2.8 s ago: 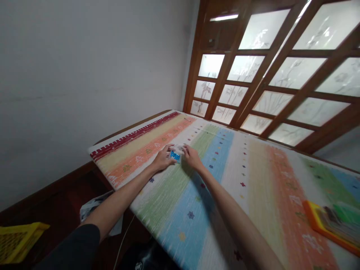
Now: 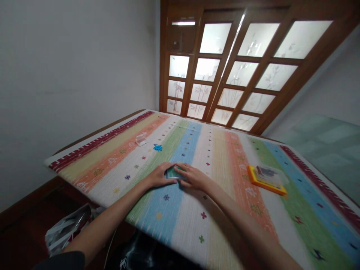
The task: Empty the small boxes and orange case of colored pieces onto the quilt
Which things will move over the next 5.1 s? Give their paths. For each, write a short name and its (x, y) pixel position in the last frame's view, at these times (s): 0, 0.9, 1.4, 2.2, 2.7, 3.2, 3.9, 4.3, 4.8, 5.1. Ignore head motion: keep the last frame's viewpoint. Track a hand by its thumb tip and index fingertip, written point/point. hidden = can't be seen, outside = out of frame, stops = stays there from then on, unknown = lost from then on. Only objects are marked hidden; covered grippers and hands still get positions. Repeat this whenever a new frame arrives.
clear hinged box for green pieces: (173, 173) (169, 159) (161, 141) (144, 142) (121, 151) (128, 146) stops
clear hinged box for dark red pieces: (269, 174) (269, 174) (269, 174) (269, 174) (263, 172) (193, 165) (170, 168) (173, 166) (171, 158) (170, 150)
green pieces: (173, 173) (169, 160) (159, 141) (161, 145) stops
dark red pieces: (267, 173) (267, 173) (267, 173) (267, 173) (263, 171) (193, 164) (168, 168) (171, 166) (169, 158) (168, 148)
left hand: (177, 182)/(178, 165) (171, 167)/(169, 149) (156, 144)/(161, 137) (153, 142)/(148, 132) (125, 155)/(115, 151) (133, 146)/(124, 149) (171, 177)/(174, 162) (173, 177)/(171, 156) (169, 165)/(168, 146) (168, 154)/(167, 139)
right hand: (179, 180)/(172, 171) (176, 152)/(174, 154) (172, 144)/(165, 139) (213, 158)/(211, 150) (259, 174)/(258, 167) (195, 171)/(193, 161) (172, 178)/(170, 167) (175, 158)/(174, 159) (175, 156)/(174, 153) (173, 147)/(172, 145)

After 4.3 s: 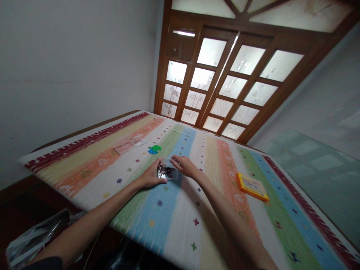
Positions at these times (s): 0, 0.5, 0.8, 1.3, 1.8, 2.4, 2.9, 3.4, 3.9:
clear hinged box for dark red pieces: (168, 170) (165, 162) (164, 153) (167, 145) (160, 143) (157, 145) (161, 143) (159, 143) (162, 158)
dark red pieces: (166, 171) (164, 162) (164, 152) (167, 146) (160, 145) hidden hidden hidden (160, 147)
left hand: (167, 182)/(166, 160) (164, 170)/(164, 150) (164, 158)/(163, 143) (153, 151)/(148, 146) (161, 152)/(156, 142) (159, 154)/(155, 143) (162, 151)/(157, 141) (163, 155)/(157, 139) (160, 149)/(160, 151)
right hand: (170, 162)/(169, 163) (170, 161)/(169, 158) (168, 151)/(167, 150) (170, 143)/(168, 141) (163, 143)/(159, 140) (161, 146)/(157, 142) (163, 144)/(160, 141) (163, 144)/(161, 142) (163, 153)/(163, 154)

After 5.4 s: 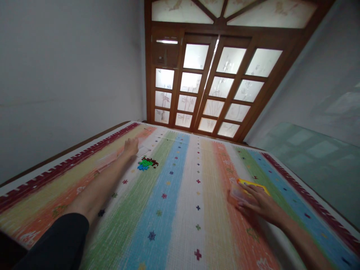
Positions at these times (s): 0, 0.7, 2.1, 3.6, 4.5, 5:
clear hinged box for dark red pieces: (135, 146) (148, 150) stops
clear hinged plastic box: (240, 192) (193, 197) (134, 172) (149, 157) (121, 180) (164, 161)
left hand: (137, 148)/(139, 144) (144, 147)/(148, 141) (143, 175)/(139, 168) (137, 166)/(146, 160) (123, 189)/(119, 174) (161, 171)/(159, 156)
right hand: (239, 201)/(235, 187) (198, 203)/(191, 190) (145, 174)/(138, 167) (163, 161)/(155, 157) (166, 185)/(165, 167) (170, 171)/(175, 160)

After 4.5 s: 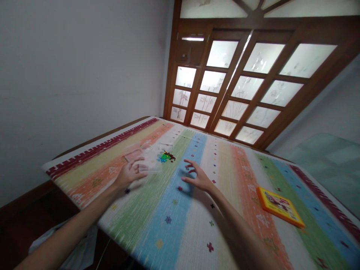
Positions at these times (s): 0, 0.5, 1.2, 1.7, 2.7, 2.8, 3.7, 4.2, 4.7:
clear hinged plastic box: (146, 166) (183, 157) (187, 148) (185, 145) stops
orange hinged case: (280, 207) (280, 207) (280, 207) (272, 200) (201, 202) (200, 202) (205, 194) (203, 197) (190, 174)
small white pieces: hidden hidden hidden hidden hidden hidden (199, 200) (198, 201) (183, 180)
left hand: (146, 174)/(142, 161) (178, 165)/(177, 151) (130, 157)/(118, 147) (141, 156)/(133, 148) (192, 213)/(197, 184) (190, 211)/(196, 185) (189, 212)/(190, 174) (188, 208)/(192, 188) (173, 184)/(181, 166)
right hand: (183, 178)/(183, 162) (187, 166)/(192, 157) (191, 157)/(196, 150) (265, 204)/(263, 194) (198, 214)/(197, 192) (198, 213)/(195, 193) (214, 173)/(212, 169) (211, 186)/(212, 185) (193, 174)/(193, 172)

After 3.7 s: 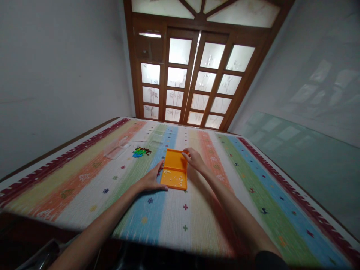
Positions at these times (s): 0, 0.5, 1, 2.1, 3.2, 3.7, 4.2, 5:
orange hinged case: (174, 170) (175, 173) (161, 158) (142, 140) (102, 178) (88, 173) (98, 174) (93, 171)
small white pieces: (175, 179) (175, 180) (159, 167) (144, 151) stops
left hand: (167, 190)/(165, 161) (166, 188)/(168, 172) (150, 172)/(155, 155) (137, 156)/(134, 140) (89, 179)/(89, 181) (71, 178)/(69, 181) (79, 182)/(79, 179) (80, 177)/(71, 179)
right hand: (184, 155)/(182, 152) (183, 166)/(184, 165) (167, 159)/(166, 158) (146, 146)/(145, 147) (134, 165)/(134, 167) (134, 154)/(142, 150) (135, 155)/(139, 150) (128, 158)/(130, 157)

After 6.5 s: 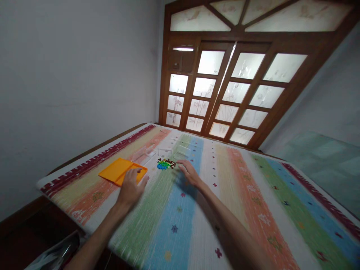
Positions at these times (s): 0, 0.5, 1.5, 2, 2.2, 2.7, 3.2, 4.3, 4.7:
left hand: (146, 177)/(143, 171) (176, 166)/(165, 157) (166, 159)/(168, 157) (173, 159)/(170, 157) (177, 167)/(173, 159) (174, 161)/(173, 158) (187, 170)/(189, 172) (200, 220)/(208, 201) unknown
right hand: (179, 166)/(175, 165) (253, 218)/(242, 217) (248, 222)/(242, 228) (247, 222)/(243, 231) (247, 222)/(243, 231) (250, 221)/(244, 228) (273, 211)/(259, 206) (225, 228)/(221, 208) (225, 227)/(221, 208)

